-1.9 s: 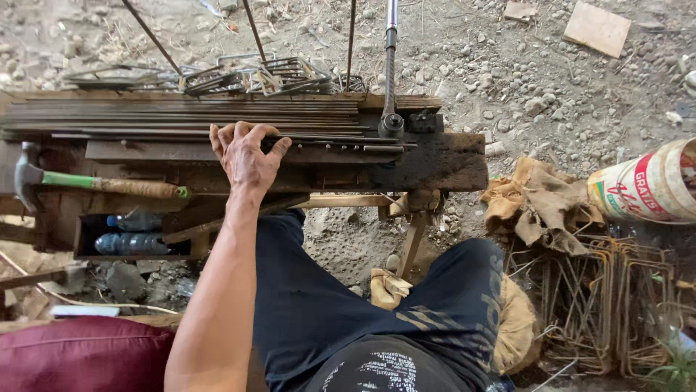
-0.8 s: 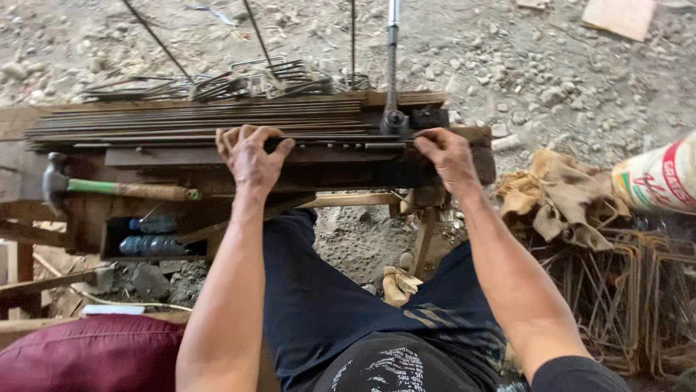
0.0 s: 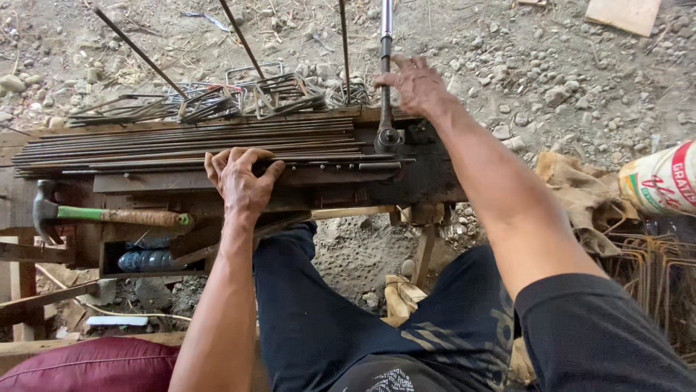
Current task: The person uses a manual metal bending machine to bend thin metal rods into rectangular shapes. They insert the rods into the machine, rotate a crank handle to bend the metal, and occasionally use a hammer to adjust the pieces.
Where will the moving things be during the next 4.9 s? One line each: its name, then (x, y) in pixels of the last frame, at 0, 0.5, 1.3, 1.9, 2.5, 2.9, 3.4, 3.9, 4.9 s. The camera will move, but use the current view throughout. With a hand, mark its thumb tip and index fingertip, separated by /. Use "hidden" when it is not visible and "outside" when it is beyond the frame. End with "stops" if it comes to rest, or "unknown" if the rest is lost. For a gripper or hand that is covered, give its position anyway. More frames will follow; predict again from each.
metal bender lever handle: (386, 49) (440, 67) (508, 94) (511, 96) (551, 160) (550, 230) (543, 260) (549, 231) (381, 48)
left hand: (284, 164)/(272, 157) (283, 165)/(275, 157) (281, 166)/(273, 158) (280, 167)/(273, 162) (284, 167)/(275, 161) (284, 168)/(275, 159) (284, 168)/(273, 158) (284, 166)/(277, 160) (274, 175)/(268, 154)
right hand: (412, 104)/(375, 79) (437, 85)/(432, 85) (523, 97)/(508, 86) (523, 104)/(519, 94) (549, 144)/(560, 148) (533, 241)/(561, 255) (523, 269)/(541, 279) (536, 242)/(551, 242) (400, 178)/(408, 178)

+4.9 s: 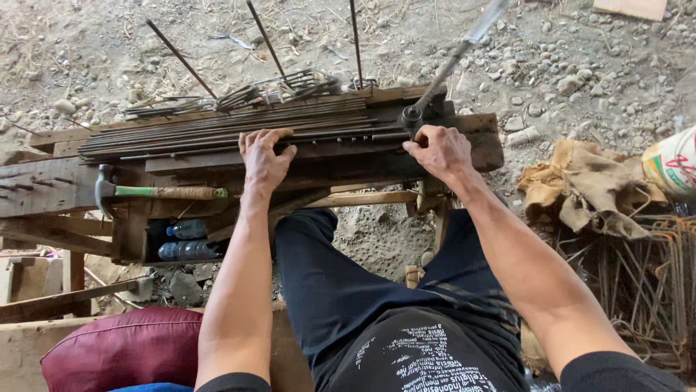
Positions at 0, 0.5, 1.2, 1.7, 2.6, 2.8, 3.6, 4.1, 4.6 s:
thin metal rod: (266, 144) (307, 136) (481, 121) (466, 149) (415, 197) (398, 210) (446, 134) (447, 126) (446, 128)
left hand: (296, 151)/(290, 133) (301, 137)/(306, 132) (431, 195)/(439, 178) (440, 240)/(439, 233) (351, 275)/(357, 274) (314, 281)/(324, 278) (300, 160)/(296, 144) (316, 156)/(308, 140) (313, 156)/(311, 143)
right hand: (408, 144)/(416, 146) (449, 133)/(458, 136) (463, 197)/(452, 201) (449, 178)/(441, 185) (445, 184)/(439, 158) (437, 177)/(438, 170) (485, 138)/(489, 132) (491, 129)/(495, 128) (483, 127)/(487, 125)

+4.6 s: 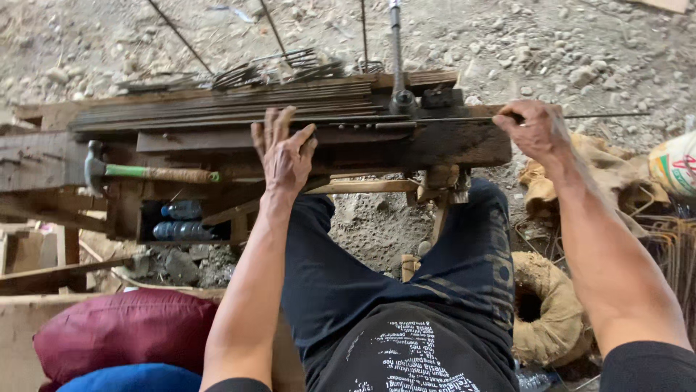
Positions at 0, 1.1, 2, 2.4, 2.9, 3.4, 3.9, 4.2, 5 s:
thin metal rod: (457, 119) (460, 118) (468, 114) (478, 116) (484, 118) (486, 137) (456, 202) (447, 196) (431, 222)
metal bender lever handle: (395, 22) (395, 22) (407, 35) (514, 54) (526, 62) (538, 75) (561, 137) (557, 132) (565, 165)
left hand: (316, 142)/(314, 129) (318, 139)/(315, 126) (317, 145)/(312, 126) (317, 145)/(311, 127) (318, 145)/(313, 126) (317, 147)/(313, 127) (316, 154)/(308, 131) (484, 266)/(484, 248) (447, 313)/(449, 316)
right hand: (495, 120)/(500, 116) (419, 71)/(406, 66) (413, 53)/(408, 52) (517, 56)/(507, 55) (539, 69)/(521, 51) (541, 77)/(536, 73) (544, 145)/(564, 137) (534, 142)/(564, 147) (541, 174)/(561, 176)

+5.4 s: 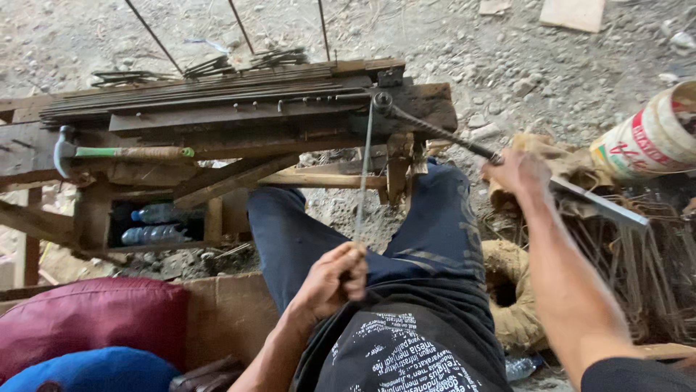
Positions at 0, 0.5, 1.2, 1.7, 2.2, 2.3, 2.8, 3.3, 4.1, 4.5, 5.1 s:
thin metal rod: (365, 163) (385, 156) (375, 162) (378, 160) (381, 155) (380, 152) (380, 73) (304, 102) (304, 114) (339, 39) (382, 115)
metal bender lever handle: (500, 160) (500, 133) (501, 144) (500, 144) (502, 139) (502, 140) (504, 135) (503, 138) (351, 14) stops
left hand: (359, 252)/(364, 251) (410, 258)/(411, 269) (384, 265)/(385, 270) (397, 264)/(393, 269) (412, 264)/(409, 266) (406, 262)/(404, 264) (394, 108)/(410, 95) (412, 234)/(408, 227) (414, 237)/(406, 236) (369, 211)/(370, 201) (315, 165)/(335, 167)
right hand: (473, 168)/(500, 175) (483, 137)/(514, 148) (483, 150)/(507, 162) (481, 149)/(512, 158) (482, 143)/(511, 150) (484, 143)/(511, 152) (484, 136)/(515, 146) (486, 139)/(514, 148) (383, 145)/(372, 141) (403, 139)/(389, 148) (465, 136)/(467, 143)

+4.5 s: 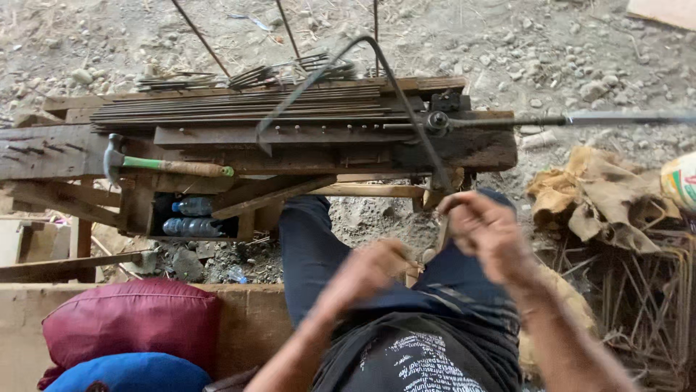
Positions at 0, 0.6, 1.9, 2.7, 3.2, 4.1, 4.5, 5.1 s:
thin metal rod: (397, 89) (434, 168) (436, 122) (436, 121) (438, 119) (434, 120) (438, 121) (437, 146)
metal bender lever handle: (565, 120) (565, 120) (565, 120) (565, 120) (565, 120) (411, 13) (478, 37) (527, 62)
left hand: (409, 275)/(412, 263) (357, 225)/(377, 225) (372, 181)/(367, 154) (373, 169)/(371, 144) (371, 169)/(366, 143) (372, 169)/(365, 144) (374, 171)/(366, 148) (376, 183)/(359, 154)
right hand: (457, 211)/(439, 215) (527, 200)/(527, 203) (481, 125)/(491, 126) (479, 122)/(488, 128) (414, 77)/(410, 65) (409, 68)/(404, 69) (495, 57)/(478, 54) (541, 75)/(520, 59)

